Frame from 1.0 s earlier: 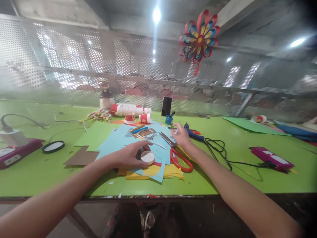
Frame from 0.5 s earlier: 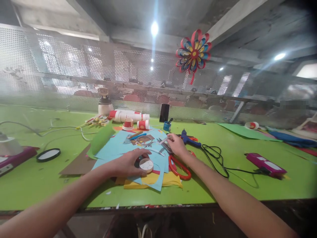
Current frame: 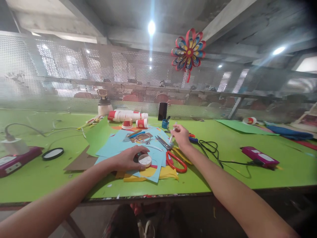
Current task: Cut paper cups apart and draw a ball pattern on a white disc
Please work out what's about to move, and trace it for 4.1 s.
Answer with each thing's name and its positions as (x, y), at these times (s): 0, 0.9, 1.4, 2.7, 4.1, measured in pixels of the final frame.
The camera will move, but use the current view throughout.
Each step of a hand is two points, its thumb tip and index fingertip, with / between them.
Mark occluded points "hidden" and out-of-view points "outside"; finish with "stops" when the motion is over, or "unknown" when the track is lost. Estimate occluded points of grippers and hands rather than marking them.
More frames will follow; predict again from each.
white paper cup base disc: (145, 160) (145, 159) (145, 158) (146, 153) (147, 152)
left hand: (145, 168)/(148, 153) (144, 167)/(150, 153) (146, 165)/(151, 150) (149, 159)/(149, 150) (149, 159)/(150, 145)
right hand: (169, 128)/(170, 126) (167, 132)/(168, 129) (151, 152)/(147, 142) (147, 160)/(145, 139) (148, 159)/(145, 140)

